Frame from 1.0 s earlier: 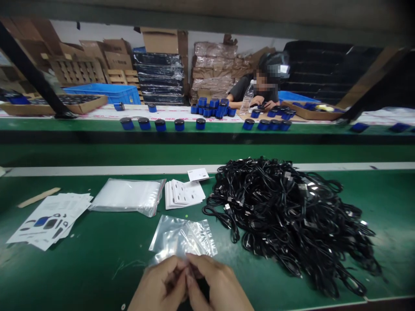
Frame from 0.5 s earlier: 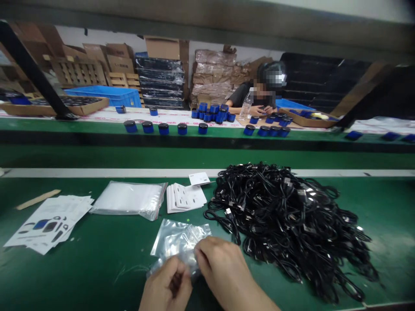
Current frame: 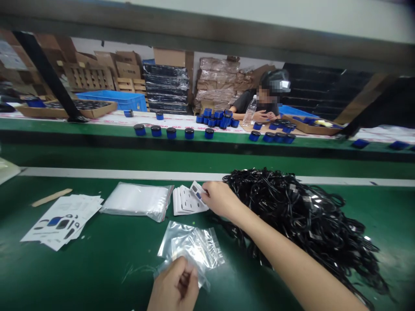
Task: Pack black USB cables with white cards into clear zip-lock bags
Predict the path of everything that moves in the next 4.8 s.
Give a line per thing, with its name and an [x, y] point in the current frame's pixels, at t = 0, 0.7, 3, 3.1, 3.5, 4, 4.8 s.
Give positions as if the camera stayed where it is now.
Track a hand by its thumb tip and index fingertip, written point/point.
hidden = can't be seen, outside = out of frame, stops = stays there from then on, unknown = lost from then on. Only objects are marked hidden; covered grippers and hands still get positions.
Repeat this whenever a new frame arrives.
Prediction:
clear zip-lock bag: [182, 270] [181, 270] [192, 268] [192, 274] [196, 271] [196, 270] [202, 285]
white printed card: [198, 192] [195, 191] [189, 255] [186, 253] [190, 246] [191, 246] [194, 273]
coiled black USB cable: [222, 222] [222, 222] [222, 222] [222, 222] [219, 227] [221, 264] [208, 286]
right hand: [196, 193]/[201, 195] [188, 194]/[193, 196] [203, 264]/[200, 271] [206, 267]/[202, 266] [232, 234]/[227, 231] [233, 273]/[224, 271] [213, 281]/[213, 283]

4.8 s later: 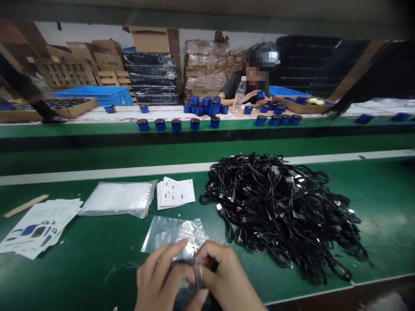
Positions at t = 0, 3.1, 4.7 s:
clear zip-lock bag: hidden [183, 248] [175, 257]
left hand: [194, 278]/[187, 272] [195, 294]/[199, 268] unknown
right hand: [196, 271]/[195, 273] [195, 240]/[194, 242] [178, 275]/[174, 285]

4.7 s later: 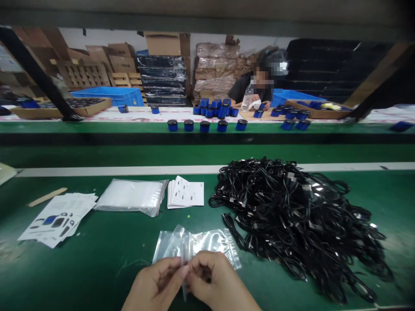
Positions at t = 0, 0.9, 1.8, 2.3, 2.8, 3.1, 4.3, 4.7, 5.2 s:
clear zip-lock bag: [185, 257] [188, 258] [171, 257] [171, 255] [169, 255] [162, 256] [180, 251] [186, 248] [177, 250]
white printed card: [195, 194] [195, 194] [183, 200] [183, 205] [196, 201] [197, 266] [197, 277] [196, 267] [184, 257]
right hand: [189, 276]/[185, 287] [196, 280]/[183, 249] [184, 220]/[172, 177] [170, 200]/[187, 175] [193, 193]/[193, 202] [204, 277]/[195, 285] [207, 278]/[198, 273] [211, 274]/[204, 282] [211, 278]/[198, 278]

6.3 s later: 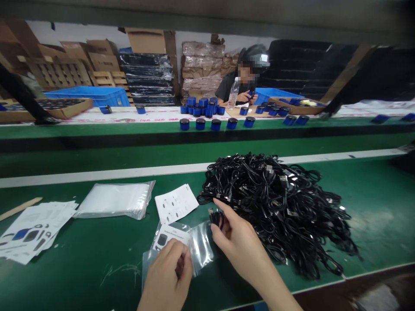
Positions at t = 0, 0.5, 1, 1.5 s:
white printed card: [172, 240] [170, 241] [165, 245] [166, 246]
coiled black USB cable: [219, 221] [205, 251] [206, 262] [192, 263]
left hand: [187, 250]/[185, 269] [187, 250]/[188, 266] [185, 257]/[186, 264] [183, 264]/[189, 271]
right hand: [213, 226]/[210, 204] [213, 246]/[220, 242] [206, 261]/[210, 268] [204, 269]/[193, 267]

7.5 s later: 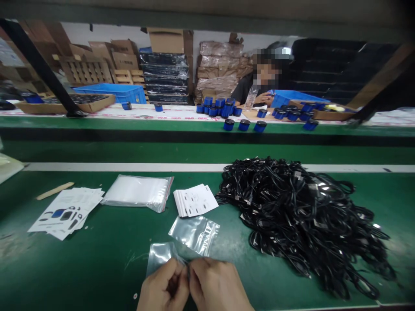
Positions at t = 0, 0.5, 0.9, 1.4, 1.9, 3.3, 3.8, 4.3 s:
clear zip-lock bag: [170, 262] [169, 262] [172, 259] [173, 259] [162, 254] [175, 247] [175, 266] [179, 251]
white printed card: [200, 200] [200, 200] [197, 198] [189, 204] [193, 280] [194, 269] [172, 265] [179, 247]
right hand: [197, 271]/[193, 280] [202, 255]/[197, 263] [192, 217]/[189, 197] [201, 209]/[192, 208] [215, 280]/[204, 280] [205, 280]/[191, 278] [199, 275]/[189, 279] [251, 217]/[240, 210]

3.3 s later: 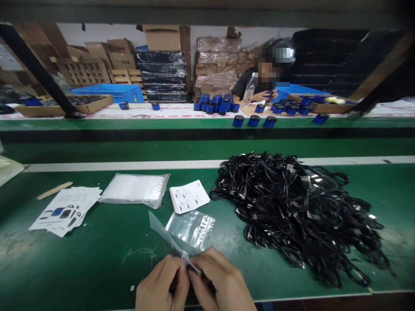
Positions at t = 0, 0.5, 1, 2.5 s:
clear zip-lock bag: [170, 240] [170, 259] [174, 245] [173, 249]
white printed card: [188, 262] [168, 258] [175, 241] [168, 240]
right hand: [198, 271]/[184, 269] [194, 267]/[184, 271] [245, 211]/[233, 204] [203, 254]/[199, 259]

